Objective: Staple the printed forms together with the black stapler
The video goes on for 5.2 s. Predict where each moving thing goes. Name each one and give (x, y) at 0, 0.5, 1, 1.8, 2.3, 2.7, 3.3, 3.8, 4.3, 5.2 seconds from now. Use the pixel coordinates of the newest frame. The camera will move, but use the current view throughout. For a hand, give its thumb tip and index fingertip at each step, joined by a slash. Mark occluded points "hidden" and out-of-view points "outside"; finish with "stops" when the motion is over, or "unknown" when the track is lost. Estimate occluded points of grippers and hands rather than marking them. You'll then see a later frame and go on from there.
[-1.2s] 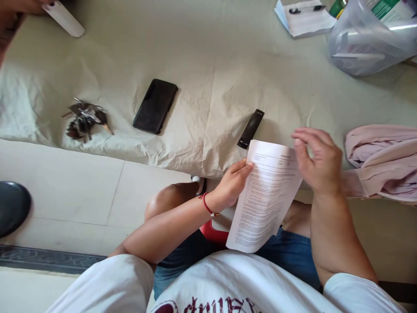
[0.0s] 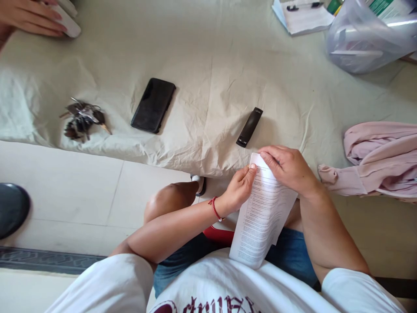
stack of printed forms: (262, 209) (259, 207) (257, 194) (254, 187) (261, 189) (258, 188) (254, 199) (253, 203) (257, 200) (250, 188)
left hand: (263, 163)/(256, 181) (256, 159)/(250, 174) (254, 157)/(250, 172) (248, 154)/(241, 168) (249, 166)/(250, 173) (237, 166)/(239, 175) (238, 172)/(238, 177) (239, 172)/(239, 181) (242, 176)/(238, 190) (250, 169)/(245, 182)
right hand: (260, 155)/(257, 158) (256, 154)/(264, 165) (253, 157)/(246, 150) (269, 147)/(279, 157) (272, 142)/(283, 151) (275, 139)/(293, 148) (256, 130)/(250, 118) (246, 147)/(240, 148) (248, 147)/(243, 146) (244, 156)/(251, 165)

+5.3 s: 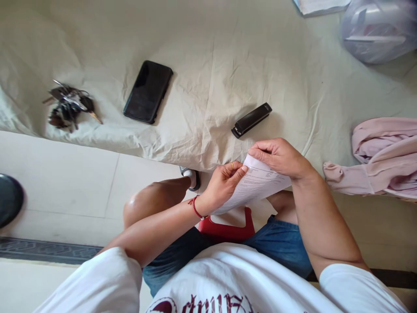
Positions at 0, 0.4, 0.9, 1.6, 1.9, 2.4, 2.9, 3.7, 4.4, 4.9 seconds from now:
stack of printed forms: (254, 183) (256, 179) (250, 173) (244, 165) (245, 164) (247, 164) (250, 161) (254, 175) (256, 181) (254, 183)
left hand: (254, 165)/(246, 178) (252, 163)/(244, 177) (237, 150)/(234, 159) (216, 136)/(216, 145) (215, 136)/(216, 145) (218, 137)/(220, 145) (227, 141)/(231, 146) (247, 158)/(247, 165) (254, 163)/(250, 170) (245, 161)/(239, 176)
right hand: (246, 153)/(255, 162) (250, 149)/(256, 160) (263, 134)/(263, 146) (281, 127)/(276, 132) (279, 131)/(269, 129) (281, 132)/(273, 132) (284, 131)/(283, 120) (281, 135)/(272, 133) (254, 142)/(250, 146) (251, 133)/(251, 141)

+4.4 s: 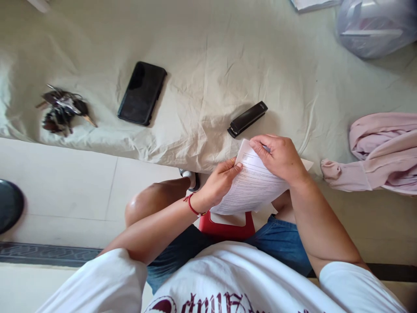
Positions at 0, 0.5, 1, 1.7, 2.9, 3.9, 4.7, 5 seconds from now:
stack of printed forms: (253, 180) (251, 183) (247, 187) (247, 185) (246, 184) (249, 185) stops
black stapler: (248, 119) (248, 119) (248, 119) (247, 118) (245, 123) (243, 125) (242, 114) (247, 68)
left hand: (250, 163)/(247, 169) (241, 161)/(236, 176) (236, 162)/(234, 175) stops
right hand: (250, 141)/(247, 145) (247, 132)/(248, 140) (238, 120)/(237, 104) (244, 127)/(236, 128) (244, 119)/(240, 103) (241, 124)/(239, 105) (249, 127)/(248, 116) (260, 103)/(264, 81)

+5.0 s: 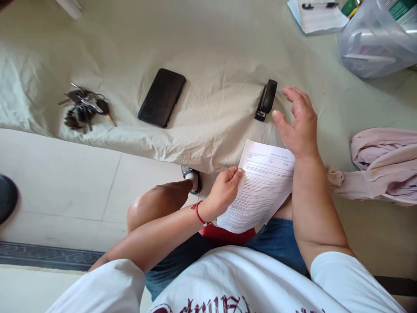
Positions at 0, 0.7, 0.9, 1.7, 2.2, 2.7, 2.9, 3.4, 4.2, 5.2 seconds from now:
stack of printed forms: (261, 185) (236, 146) (245, 139) (271, 137) (292, 129) (292, 131) (284, 136) (277, 148) (290, 137) (286, 140)
left hand: (248, 165)/(244, 180) (206, 127)/(205, 137) (209, 125)/(209, 134) (239, 145)/(238, 147) (232, 147)/(232, 149) (239, 148)/(234, 142) (243, 151)/(236, 144) (239, 145)/(236, 146) (237, 145)/(238, 155) (233, 140)/(239, 145)
right hand: (271, 112)/(277, 92) (266, 135)/(263, 135) (272, 132)/(270, 129) (289, 139)/(292, 128) (322, 133)/(328, 124) (322, 130)/(328, 125) (307, 134)/(311, 128) (294, 141)/(296, 132) (309, 138)/(311, 127) (307, 138)/(306, 127)

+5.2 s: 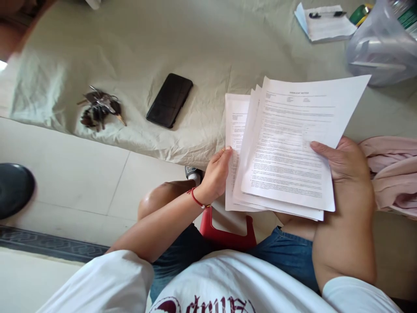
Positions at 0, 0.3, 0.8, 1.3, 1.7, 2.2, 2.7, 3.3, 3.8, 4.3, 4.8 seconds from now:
stack of printed forms: (288, 146) (279, 147) (284, 149) (290, 147) (288, 154) (280, 151) (274, 154) (325, 81) (330, 75) (316, 87) (278, 163)
left hand: (235, 144)/(241, 148) (238, 144)/(243, 150) (241, 146)/(247, 154) (240, 148)/(243, 151) (235, 144)/(245, 147) (239, 149)/(242, 150) (241, 147)/(246, 147) (251, 122)/(256, 118) (265, 153)/(257, 131) (270, 153)/(267, 147) (250, 144)/(256, 149)
right hand: (310, 145)/(310, 133) (297, 148)/(299, 136) (302, 150)/(303, 136) (312, 143)/(313, 136) (306, 147)/(306, 142) (313, 141)/(319, 141) (298, 144)/(305, 146) (314, 135)/(322, 121) (328, 148)/(309, 134) (328, 139)/(323, 122) (306, 144)/(301, 142)

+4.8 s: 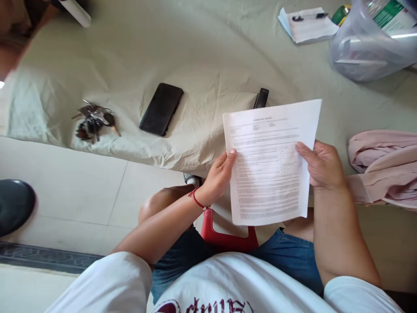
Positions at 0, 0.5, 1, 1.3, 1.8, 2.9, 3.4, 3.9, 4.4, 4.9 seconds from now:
stack of printed forms: (269, 163) (263, 189) (264, 196) (264, 196) (260, 195) (254, 196) (255, 183) (253, 170) (250, 164) (250, 167)
left hand: (239, 146)/(247, 151) (255, 163)/(258, 174) (264, 171)/(263, 185) (260, 166)/(256, 177) (254, 161)/(249, 174) (239, 156)/(235, 169) (232, 150)/(230, 160) (221, 140)/(220, 148) stops
right hand: (294, 143)/(291, 140) (289, 141)/(284, 130) (271, 147)/(265, 150) (264, 151)/(270, 163) (257, 152)/(247, 149) (260, 145)/(265, 154) (286, 140)/(289, 143) (290, 134)/(291, 138) (286, 130)/(281, 137) (282, 133)/(282, 139)

